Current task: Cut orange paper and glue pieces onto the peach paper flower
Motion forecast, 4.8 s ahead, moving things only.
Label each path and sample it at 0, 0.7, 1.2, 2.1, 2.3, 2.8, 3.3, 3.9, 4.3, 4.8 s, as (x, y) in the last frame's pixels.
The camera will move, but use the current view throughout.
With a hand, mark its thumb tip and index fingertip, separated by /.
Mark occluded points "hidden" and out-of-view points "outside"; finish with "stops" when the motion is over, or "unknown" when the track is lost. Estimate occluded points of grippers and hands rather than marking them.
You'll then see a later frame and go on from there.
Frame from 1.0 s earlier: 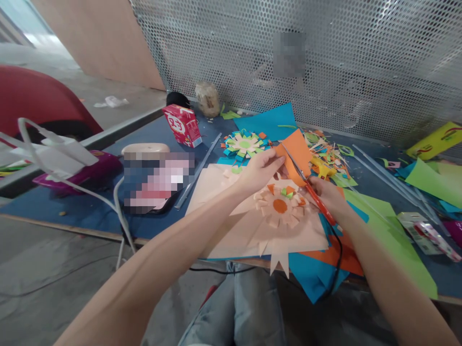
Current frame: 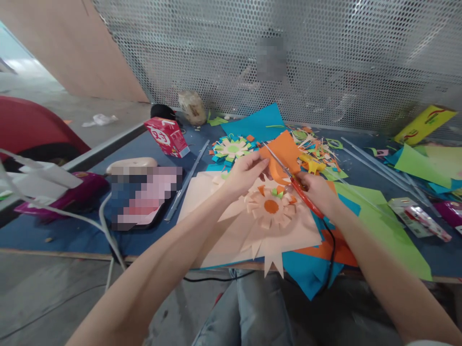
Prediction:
orange paper piece: (283, 154) (282, 152) (273, 156) (237, 126) (240, 126) (248, 130) stops
left hand: (271, 161)/(267, 168) (264, 166)/(262, 170) (276, 168)/(274, 163) (241, 136)/(237, 141) (243, 138)/(240, 141) (248, 143)/(247, 148) (248, 143)/(248, 148) (249, 143)/(248, 148) (247, 144)/(247, 149) (249, 142)/(249, 145)

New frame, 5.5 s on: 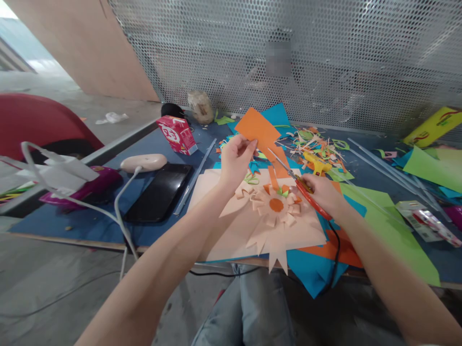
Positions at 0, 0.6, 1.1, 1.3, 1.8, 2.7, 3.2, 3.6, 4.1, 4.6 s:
orange paper piece: (258, 130) (260, 131) (262, 133) (262, 133) (265, 132) (267, 133) (269, 134) (271, 137) stops
left hand: (258, 142)/(256, 146) (258, 144)/(259, 145) (260, 145)/(260, 146) (260, 143)/(260, 147) (263, 145)/(259, 147) (264, 148)/(261, 148) (266, 149)/(263, 150) (267, 151)/(264, 152) (270, 153)/(265, 153) (271, 153)/(266, 155)

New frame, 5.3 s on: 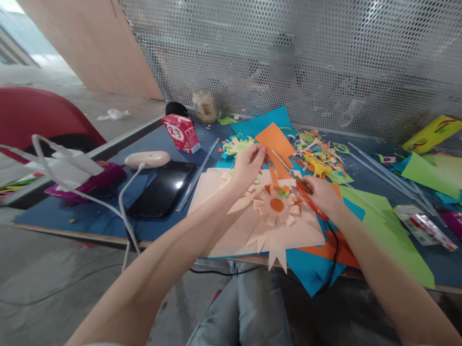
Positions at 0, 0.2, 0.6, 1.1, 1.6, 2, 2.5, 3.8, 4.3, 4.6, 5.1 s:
red-handled scissors: (298, 183) (298, 182) (298, 181) (298, 182) (298, 181) (298, 181) (298, 181) (299, 181) (299, 181) (307, 175) (303, 177)
orange paper piece: (275, 143) (275, 144) (276, 143) (278, 146) (280, 148) (282, 150) (284, 150) (290, 157) (284, 173) (281, 181) (280, 182)
left hand: (264, 149)/(267, 157) (266, 150)/(267, 159) (267, 151)/(268, 159) (269, 152)/(268, 161) (271, 154)/(272, 162) (275, 155)/(273, 166) (278, 157)/(275, 167) (281, 164)/(278, 174) (275, 163)/(274, 171) (262, 161)/(262, 163) (271, 189)/(281, 172)
right hand: (290, 189)/(301, 192) (290, 188)/(301, 191) (290, 188)/(302, 192) (290, 189)/(301, 193) (291, 188)/(302, 192) (291, 187)/(302, 191) (291, 187)/(302, 191) (291, 187)/(299, 190) (293, 184)/(300, 188) (297, 179)/(310, 185) (297, 180)/(305, 185)

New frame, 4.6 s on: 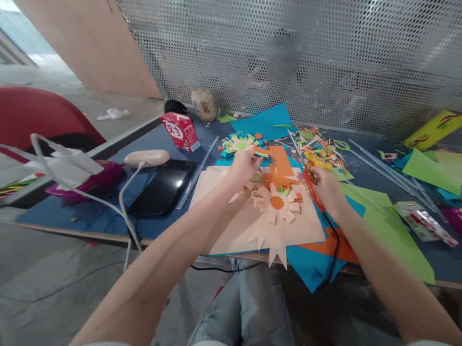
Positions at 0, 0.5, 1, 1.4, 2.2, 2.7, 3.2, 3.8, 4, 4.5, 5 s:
red-handled scissors: (307, 172) (304, 175) (301, 176) (310, 170) (300, 180) stops
orange paper piece: (281, 179) (280, 179) (281, 181) (280, 152) (265, 134) (266, 134) (265, 135) (265, 136) (265, 136) stops
left hand: (262, 159)/(262, 161) (271, 186)/(281, 170) (274, 185)/(282, 178) (273, 161)/(273, 151) (266, 146)/(264, 142) (267, 148)/(265, 144) (267, 148)/(265, 145) (266, 146)/(264, 145) (267, 146)/(264, 147) (268, 147)/(266, 147) (270, 149)/(267, 148)
right hand: (297, 176)/(310, 183) (298, 177)/(305, 182) (300, 179)/(304, 184) (300, 173)/(306, 178) (292, 186)/(301, 187) (291, 185)/(303, 188) stops

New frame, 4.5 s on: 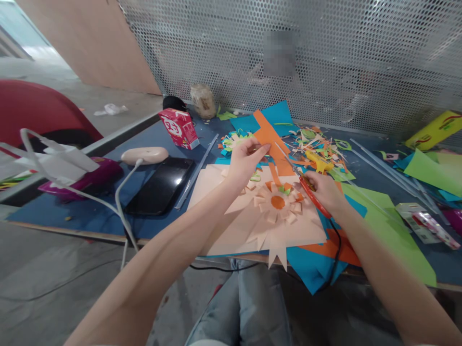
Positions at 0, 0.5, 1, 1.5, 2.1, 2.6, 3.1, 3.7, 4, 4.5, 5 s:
orange paper piece: (269, 135) (270, 136) (270, 137) (271, 138) (273, 140) (274, 142) (274, 143) (276, 146) (277, 148) (279, 150) (281, 153)
left hand: (270, 146)/(267, 146) (272, 148)/(269, 146) (271, 143)/(267, 151) (271, 146)/(271, 152) (272, 148)/(272, 155) (273, 150)/(273, 157) (267, 145)/(269, 148) (272, 148)/(271, 152) (274, 149)/(273, 153) (278, 151)/(275, 154) (281, 155)/(279, 158)

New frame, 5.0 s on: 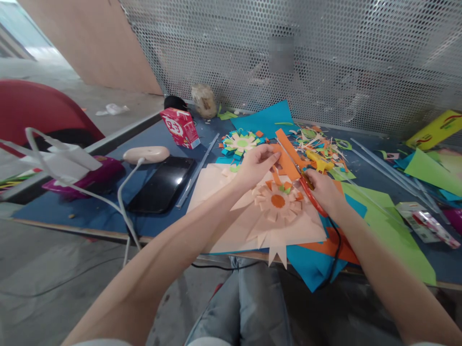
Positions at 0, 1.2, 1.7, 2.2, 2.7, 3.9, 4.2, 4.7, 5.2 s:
orange paper piece: (282, 152) (271, 151) (263, 135) (264, 133) (267, 134) (267, 134) (268, 136) stops
narrow orange paper strip: (289, 149) (266, 181) stops
left hand: (281, 154)/(279, 157) (277, 154)/(274, 152) (265, 139)/(261, 136) (272, 143)/(269, 125) (272, 147)/(262, 133) (272, 146)/(266, 136) (274, 147)/(267, 136) (274, 148)/(267, 138) (276, 150)/(272, 139)

